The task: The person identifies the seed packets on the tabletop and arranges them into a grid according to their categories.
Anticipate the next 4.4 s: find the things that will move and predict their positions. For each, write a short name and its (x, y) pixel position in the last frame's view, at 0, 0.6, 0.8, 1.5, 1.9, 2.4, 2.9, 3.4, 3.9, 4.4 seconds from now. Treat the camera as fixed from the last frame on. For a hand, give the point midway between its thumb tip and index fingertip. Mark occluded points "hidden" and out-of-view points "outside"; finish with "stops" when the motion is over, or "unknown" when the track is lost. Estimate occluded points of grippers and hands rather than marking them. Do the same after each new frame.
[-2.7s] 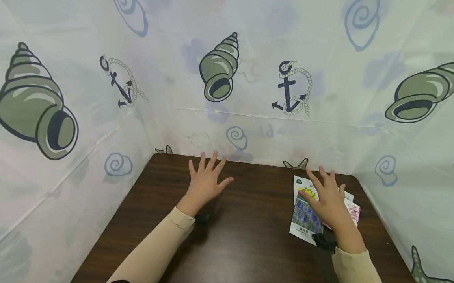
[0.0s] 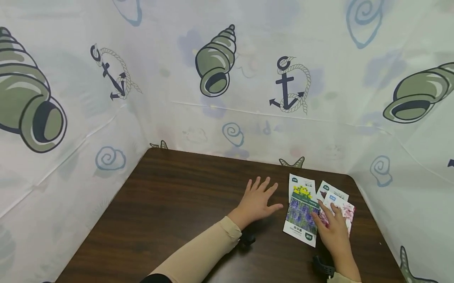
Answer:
lavender seed packet: (302, 219) (302, 219) (303, 217) (301, 215) (298, 214) (294, 212) (285, 208) (282, 207) (276, 205) (269, 200)
right hand: (310, 207) (309, 209) (313, 208) (313, 211) (310, 212) (310, 212) (308, 212) stops

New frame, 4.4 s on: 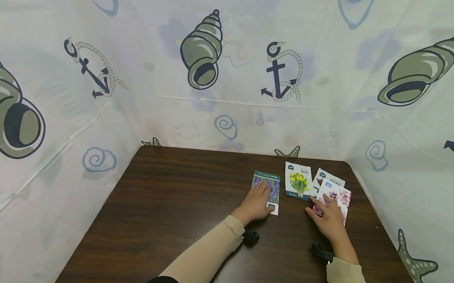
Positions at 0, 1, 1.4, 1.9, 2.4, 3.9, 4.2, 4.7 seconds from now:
lavender seed packet: (265, 193) (247, 184) (239, 180) (232, 178) (226, 177) (212, 171) (205, 169) (202, 167)
yellow-flowered greens seed packet: (299, 182) (297, 180) (292, 170) stops
left hand: (266, 196) (248, 188) (241, 184) (234, 181) (227, 180) (215, 175) (208, 173) (204, 171)

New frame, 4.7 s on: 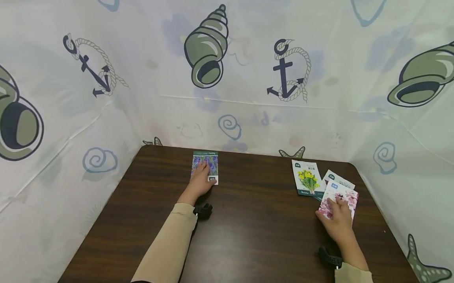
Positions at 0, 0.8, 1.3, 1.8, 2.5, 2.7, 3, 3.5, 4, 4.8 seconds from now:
pink blossom seed packet: (338, 203) (328, 196) (323, 193) (322, 191) (310, 193) (309, 193) (308, 192) (307, 192) (297, 191) (283, 193)
right hand: (315, 206) (321, 205) (323, 205) (327, 203) (320, 203) (319, 202) (315, 202) (310, 203) (301, 202) (286, 208)

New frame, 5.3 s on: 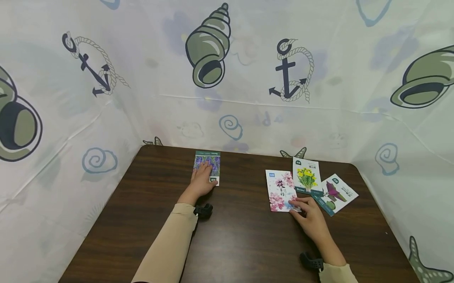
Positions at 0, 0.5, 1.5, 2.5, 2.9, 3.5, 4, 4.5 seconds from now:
pink blossom seed packet: (282, 190) (280, 187) (266, 177) (246, 171) stops
right hand: (284, 206) (280, 202) (265, 190) (246, 185) (245, 186) (245, 186) (246, 184) (252, 181)

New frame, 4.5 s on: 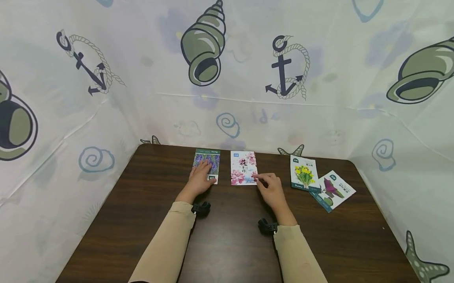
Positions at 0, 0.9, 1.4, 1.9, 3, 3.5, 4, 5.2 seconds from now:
yellow-flowered greens seed packet: (305, 174) (305, 174) (305, 174) (305, 174) (293, 174) (286, 174) (282, 176) (275, 191)
right hand: (249, 179) (269, 171) (285, 171) (279, 173) (276, 177) (273, 176) (270, 179) (266, 183)

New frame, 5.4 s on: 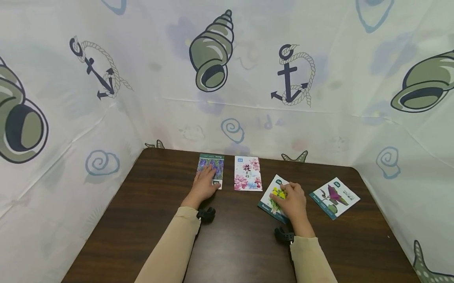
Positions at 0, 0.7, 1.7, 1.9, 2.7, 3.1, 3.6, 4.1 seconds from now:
yellow-flowered greens seed packet: (279, 198) (278, 208) (268, 216) (264, 218) (251, 224) (244, 223) (227, 225) (211, 226)
right hand: (270, 191) (270, 200) (260, 208) (256, 210) (241, 219) (234, 220) (218, 226) (208, 231)

